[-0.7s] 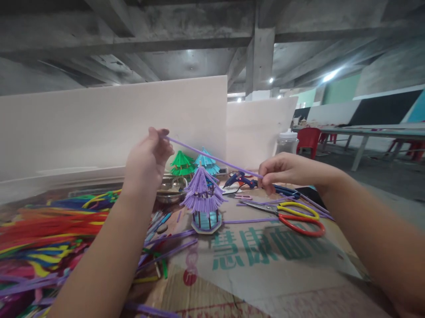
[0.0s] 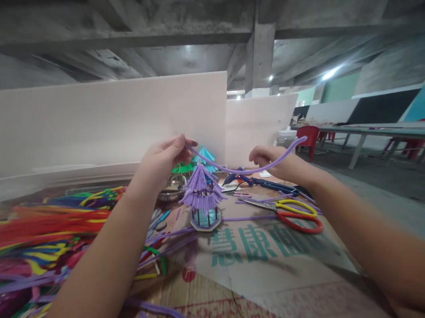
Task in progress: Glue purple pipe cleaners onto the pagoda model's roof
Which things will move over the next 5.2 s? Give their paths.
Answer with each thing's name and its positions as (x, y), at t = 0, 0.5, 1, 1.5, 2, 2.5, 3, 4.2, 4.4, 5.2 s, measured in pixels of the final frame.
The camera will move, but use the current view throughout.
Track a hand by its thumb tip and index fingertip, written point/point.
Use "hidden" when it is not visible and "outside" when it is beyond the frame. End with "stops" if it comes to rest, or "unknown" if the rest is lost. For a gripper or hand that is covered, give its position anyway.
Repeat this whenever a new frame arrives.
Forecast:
purple pagoda model: (203, 198) (203, 198) (203, 198) (203, 198) (203, 198) (205, 197) (213, 206) stops
long purple pipe cleaner: (249, 171) (258, 209) (290, 229) (281, 212) (266, 232) (254, 235) (244, 240) (242, 244) (242, 242) (259, 228)
left hand: (188, 132)/(193, 145) (220, 165)/(222, 169) (223, 166)/(218, 174) (224, 166)/(219, 172) (204, 151)/(199, 153) (209, 165)/(205, 172) (215, 168)/(209, 175) (218, 169)/(213, 176) (218, 170)/(213, 177) (213, 169)/(208, 174)
right hand: (258, 161)/(255, 166) (233, 174)/(226, 177) (225, 181)/(223, 184) (231, 176)/(231, 179) (230, 179)/(244, 189) (226, 188)/(234, 196) (226, 196)/(237, 207) (226, 198)/(233, 206) (225, 198)/(232, 206) (242, 186)/(254, 192)

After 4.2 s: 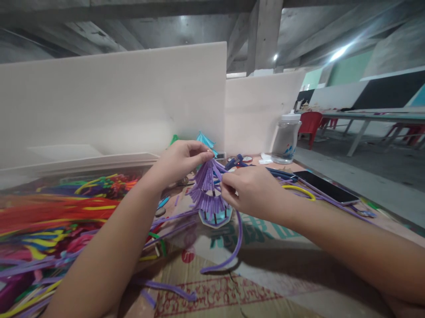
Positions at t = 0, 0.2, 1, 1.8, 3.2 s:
long purple pipe cleaner: (240, 228) (239, 226) (257, 214) stops
blue hot glue gun: (234, 162) (234, 162) (234, 162) hidden (250, 157)
left hand: (215, 154)/(210, 162) (215, 155)/(211, 163) (210, 154)/(206, 160) (209, 156)/(206, 162) (209, 162)/(207, 163)
right hand: (224, 184)/(231, 192) (222, 184)/(230, 192) (241, 172)/(253, 178) unknown

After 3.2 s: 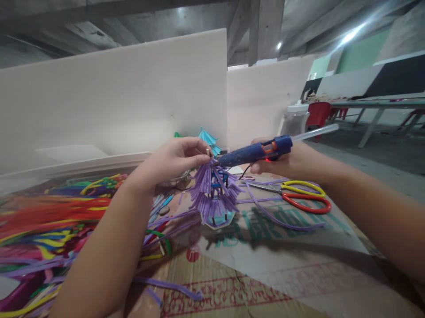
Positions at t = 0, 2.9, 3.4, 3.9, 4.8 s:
blue hot glue gun: (256, 153) hidden hidden (250, 177) (250, 182)

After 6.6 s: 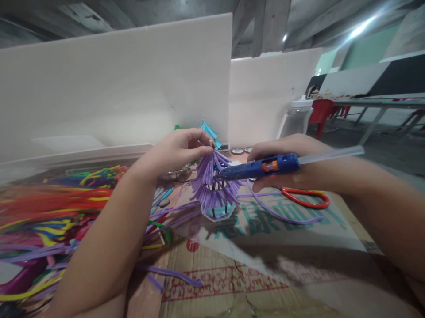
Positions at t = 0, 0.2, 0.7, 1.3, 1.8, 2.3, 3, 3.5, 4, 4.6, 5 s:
blue hot glue gun: (259, 168) (259, 166) (261, 166) (259, 166) (260, 165) (259, 165) (258, 165) (257, 164) (258, 162) (259, 156) (259, 154)
right hand: (250, 190)/(249, 173) (251, 189)/(248, 172) (249, 188)/(246, 160) (247, 189)/(246, 161) (249, 189)/(247, 163) (251, 187)/(251, 169) (248, 186)/(245, 160) (247, 184)/(245, 158) (245, 181)/(246, 156) (246, 175)/(249, 151) (245, 172)/(250, 150)

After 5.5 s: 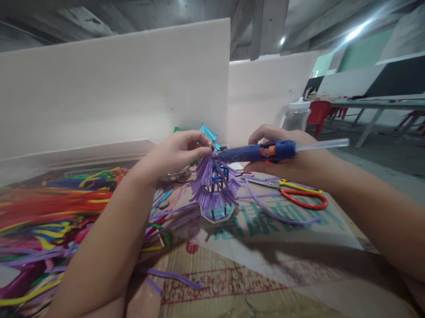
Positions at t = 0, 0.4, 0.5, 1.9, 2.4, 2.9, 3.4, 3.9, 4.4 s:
right hand: (242, 169)/(251, 152) (240, 173)/(249, 153) (240, 174)/(249, 154) (246, 173)/(258, 162) (245, 177)/(250, 161) (244, 181)/(247, 162) (244, 175)/(253, 162) (242, 172)/(254, 159) (242, 166)/(254, 155)

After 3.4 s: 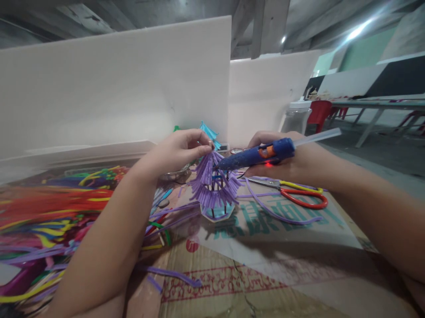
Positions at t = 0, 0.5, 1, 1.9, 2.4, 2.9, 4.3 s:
blue hot glue gun: (256, 155) (256, 152) (257, 148) (262, 143) (258, 156) (256, 161) (255, 154)
right hand: (244, 175)/(253, 161) (242, 171)/(255, 158) (243, 165)/(254, 155) (246, 161)/(255, 155) (247, 177)/(249, 164) (247, 181)/(248, 164) (243, 171)/(256, 160)

